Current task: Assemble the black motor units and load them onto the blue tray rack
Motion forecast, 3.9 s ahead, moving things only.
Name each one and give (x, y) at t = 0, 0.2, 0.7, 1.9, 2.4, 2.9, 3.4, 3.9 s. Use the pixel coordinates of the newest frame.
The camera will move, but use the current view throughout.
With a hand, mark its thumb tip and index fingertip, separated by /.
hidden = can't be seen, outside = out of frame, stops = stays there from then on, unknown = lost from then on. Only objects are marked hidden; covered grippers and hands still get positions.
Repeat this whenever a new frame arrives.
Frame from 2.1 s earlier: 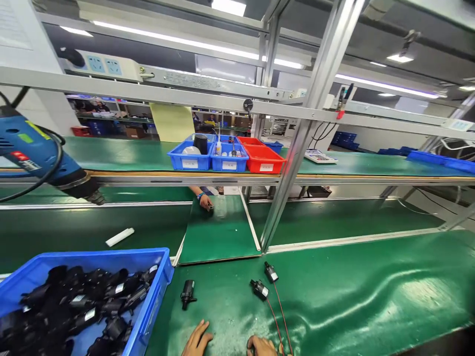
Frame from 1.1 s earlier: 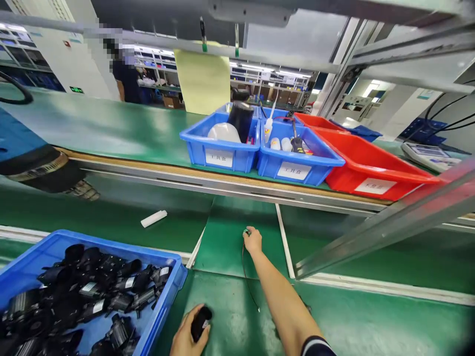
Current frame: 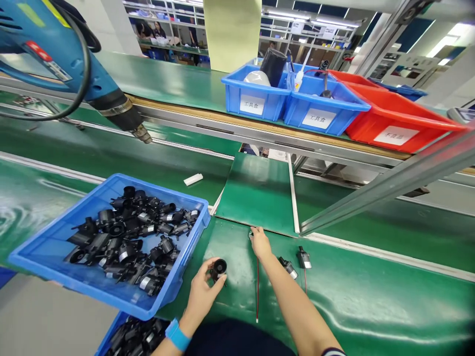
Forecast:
black motor housing with white label: (217, 269) (221, 270) (228, 278) (265, 342) (252, 294) (269, 293) (289, 273) (290, 265)
round motor core with red wire: (252, 234) (253, 237) (252, 277) (268, 341) hidden hidden hidden hidden
left hand: (223, 274)/(217, 260) (225, 277)/(220, 260) (231, 284)/(228, 267) (250, 336)/(252, 315) (246, 299)/(250, 298) (257, 292)/(265, 282) (275, 271)/(286, 267) (279, 266)/(284, 260)
right hand: (254, 238)/(250, 229) (256, 237)/(253, 233) (256, 287)/(250, 268) (256, 354)/(255, 316) (246, 300)/(246, 286) (267, 298)/(269, 283) (315, 304)/(310, 295) (302, 273)/(299, 255)

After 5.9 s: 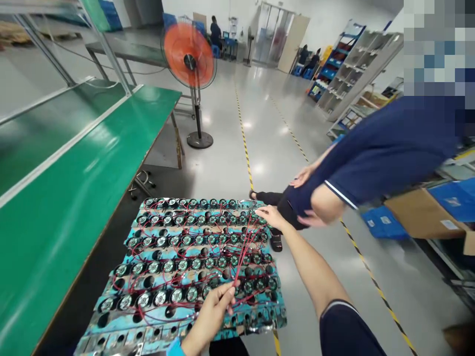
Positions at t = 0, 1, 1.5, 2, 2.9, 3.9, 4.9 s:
left hand: (236, 290)/(240, 287) (242, 233)/(246, 242) (244, 232)/(249, 239) (246, 230)/(250, 240) (252, 222)/(257, 228) (253, 227)/(258, 226) (258, 220)/(264, 222)
right hand: (256, 212)/(256, 213) (241, 202)/(243, 200) (245, 201)/(246, 199) (252, 193)/(253, 196) (255, 209)/(257, 205) (254, 209)/(248, 207) (253, 206)/(250, 208)

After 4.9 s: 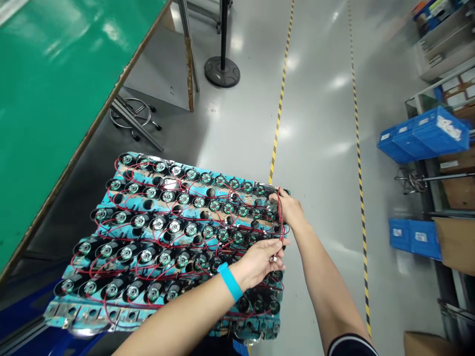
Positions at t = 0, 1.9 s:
left hand: (284, 242)/(291, 244) (267, 239)/(265, 246)

